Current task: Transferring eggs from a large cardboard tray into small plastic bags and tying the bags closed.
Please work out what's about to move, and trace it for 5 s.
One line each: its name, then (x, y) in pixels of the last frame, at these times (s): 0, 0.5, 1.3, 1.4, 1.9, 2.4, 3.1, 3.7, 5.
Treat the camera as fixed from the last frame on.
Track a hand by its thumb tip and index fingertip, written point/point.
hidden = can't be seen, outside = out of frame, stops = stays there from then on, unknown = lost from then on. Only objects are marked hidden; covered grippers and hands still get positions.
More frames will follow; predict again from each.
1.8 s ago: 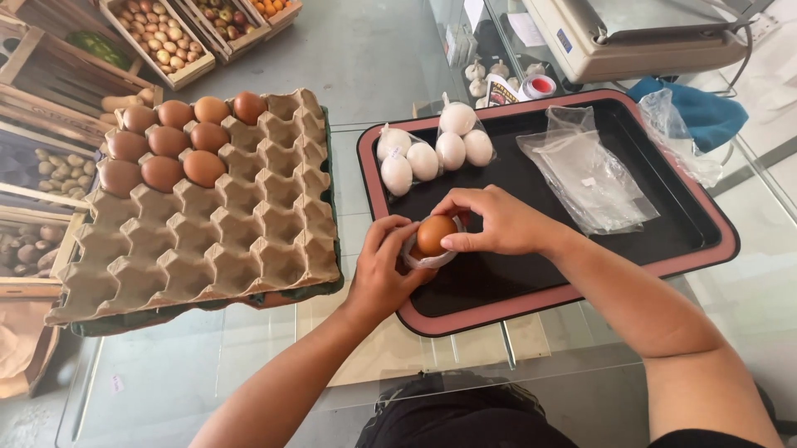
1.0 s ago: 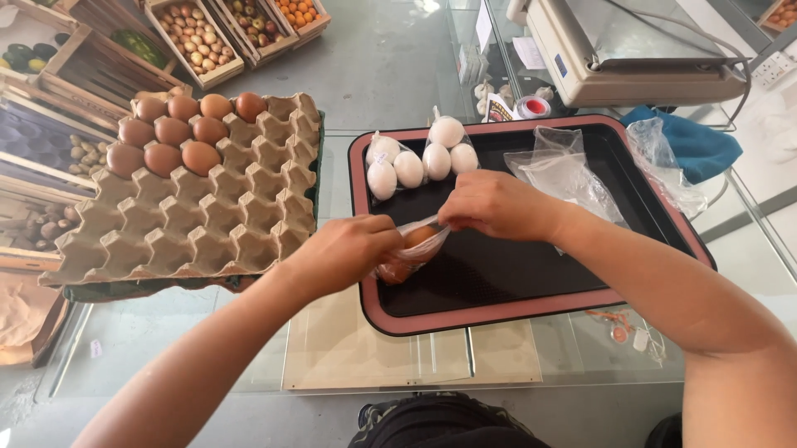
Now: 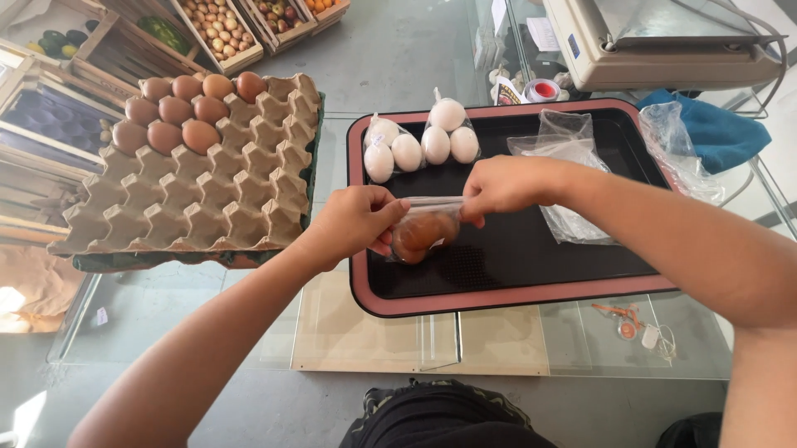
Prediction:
small clear plastic bag: (423, 230) (419, 219) (464, 225) (461, 224) (436, 215) (428, 219) (439, 212) (439, 211) (442, 221)
left hand: (404, 202)/(400, 226) (424, 237)/(429, 256) (449, 206)/(449, 202) (451, 208)/(449, 204) (432, 203)/(434, 202) (427, 203)/(426, 204) (442, 225)/(421, 208) (441, 226)/(436, 213) (451, 223)/(448, 210)
right hand: (460, 218)/(480, 225) (435, 202)/(423, 205) (444, 228)/(450, 225) (444, 227)/(448, 226) (442, 212)/(441, 207) (438, 205)/(430, 200) (446, 210)/(450, 214) (460, 222)/(458, 233) (444, 215)/(440, 228)

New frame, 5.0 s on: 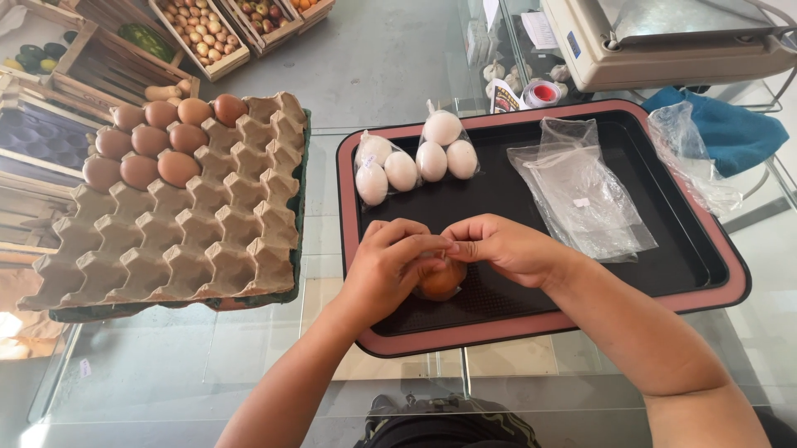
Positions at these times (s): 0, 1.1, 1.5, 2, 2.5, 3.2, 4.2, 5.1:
small clear plastic bag: (438, 275) (448, 273) (438, 274) (517, 146) (504, 133) stops
small clear plastic bag: hidden hidden hidden hidden hidden hidden (419, 427) (428, 332)
left hand: (448, 258)/(445, 244) (447, 264)/(450, 266) (432, 251)/(428, 245) (413, 240)/(417, 238) (418, 241)/(421, 239) (423, 242)/(427, 237) (400, 340)/(415, 334) (404, 347)/(405, 329)
right hand: (441, 247)/(437, 260) (442, 237)/(439, 240) (436, 256)/(441, 256) (512, 112)/(512, 122) (508, 106)/(508, 82) (578, 173)/(588, 167) (517, 360)/(507, 347) (491, 389)/(460, 318)

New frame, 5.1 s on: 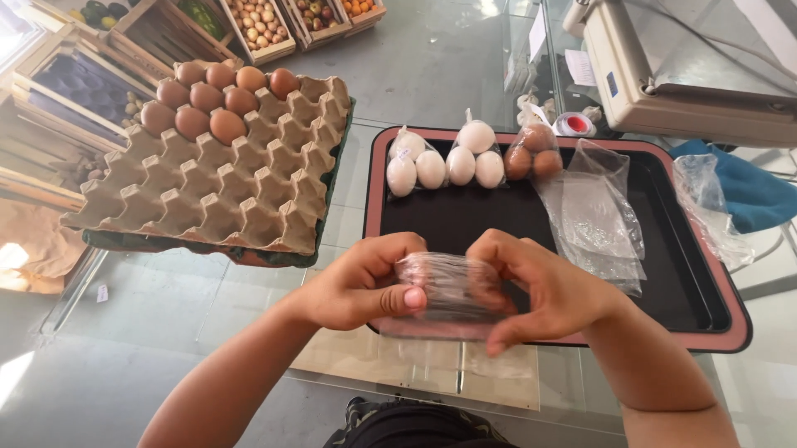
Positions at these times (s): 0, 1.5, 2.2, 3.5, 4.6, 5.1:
small clear plastic bag: (446, 296) (414, 226) (401, 225) (414, 233) (415, 224) (402, 222)
brown egg: (283, 83) (281, 76) (406, 209) hidden hidden hidden
brown egg: (227, 126) (227, 126) (227, 126) (216, 127) (433, 208) (407, 221)
left hand: (423, 304)/(424, 292) (409, 240)/(414, 212) (401, 235)/(393, 234) (409, 243)/(400, 213) (408, 239)/(398, 204) (411, 244)/(398, 200)
right hand: (498, 356)/(477, 291) (289, 89)/(287, 75) (399, 226)/(410, 201) (223, 143)/(211, 112) (423, 218)/(428, 191) (394, 227)/(397, 222)

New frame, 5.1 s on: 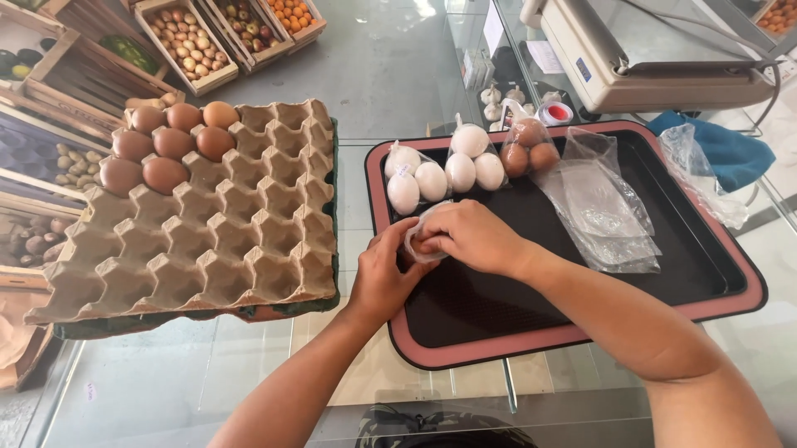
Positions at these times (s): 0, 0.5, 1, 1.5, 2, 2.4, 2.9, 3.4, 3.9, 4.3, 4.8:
small clear plastic bag: (425, 241) (444, 238) (417, 258) (438, 237) (434, 245) (445, 244) (437, 251) (455, 247) (474, 260) (481, 264) (476, 270)
brown egg: (428, 239) (443, 230) (442, 230) (440, 231) hidden hidden hidden hidden hidden hidden hidden
brown egg: (214, 142) (214, 142) (321, 168) (437, 196) (439, 226) (443, 231) (441, 229) (455, 250) (471, 257) (479, 256) hidden
left hand: (437, 262)/(417, 219) (441, 261)/(427, 217) (428, 261)/(415, 244) (435, 258)/(417, 215) (434, 252)/(429, 208) (431, 252)/(430, 234) (419, 246)/(423, 244) (435, 250)/(425, 244) (448, 254)/(442, 244) (465, 239)/(454, 231) (439, 272)/(425, 269)
right hand: (419, 249)/(420, 243) (276, 160)/(269, 133) (215, 160)/(193, 122) (437, 215)/(431, 169) (441, 226)/(444, 207) (463, 264)/(439, 207) (463, 232)/(448, 207) (495, 223)/(505, 223) (518, 236)/(516, 198) (511, 249)/(529, 257) (495, 234)/(493, 249)

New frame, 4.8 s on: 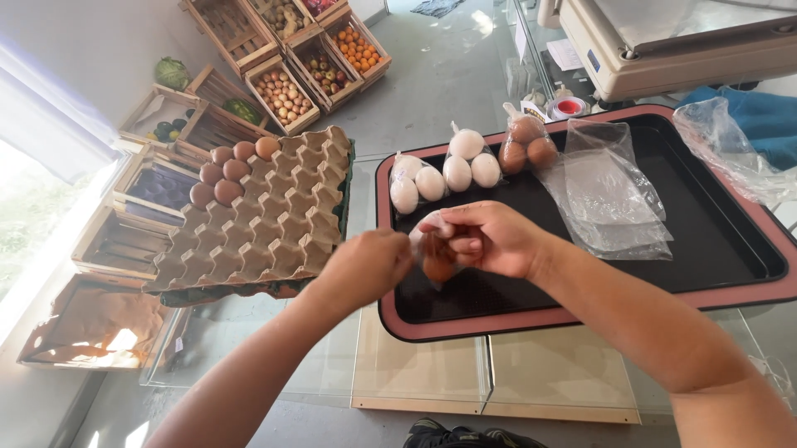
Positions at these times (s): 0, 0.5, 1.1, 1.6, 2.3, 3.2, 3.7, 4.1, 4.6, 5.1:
small clear plastic bag: (436, 253) (426, 273) (460, 254) (452, 264) (452, 264) (449, 273) (446, 261) (446, 260) (443, 244) (451, 248)
left hand: (410, 256)/(400, 255) (426, 235)/(427, 238) (455, 230)/(457, 225) (462, 225)/(454, 219) (447, 225)/(445, 232) (445, 224)/(446, 241) (441, 223)/(429, 229) (443, 225)/(430, 230) (411, 212)/(405, 207) (402, 205)/(416, 208)
right hand: (441, 218)/(437, 231) (422, 263)/(427, 252) (445, 257)/(453, 236) (453, 255)/(466, 232) (450, 234)/(443, 232) (441, 226)/(445, 225) (437, 235)/(436, 225) (448, 224)/(449, 222) (482, 220)/(486, 238) (462, 215)/(476, 224)

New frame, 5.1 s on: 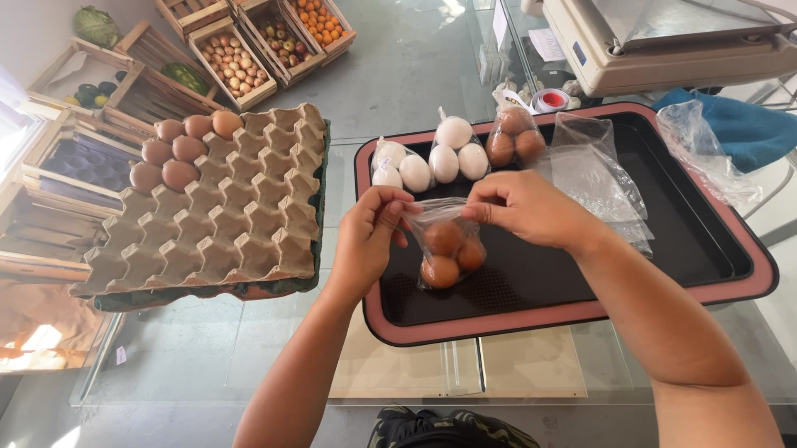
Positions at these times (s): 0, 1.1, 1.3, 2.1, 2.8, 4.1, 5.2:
small clear plastic bag: (446, 245) (453, 262) (466, 268) (453, 230) (460, 276) (463, 274) (469, 271)
left hand: (395, 197)/(409, 201) (441, 242)/(447, 238) (450, 243)/(455, 254) (471, 256)/(456, 265) (464, 230)/(461, 229) (452, 255)/(451, 225) (463, 249)/(463, 263)
right hand: (459, 210)/(471, 219) (492, 250)/(494, 227) (493, 262)/(513, 278) (474, 212)/(458, 225) (455, 248)/(462, 258) (463, 240)/(465, 238) (470, 219)/(480, 239)

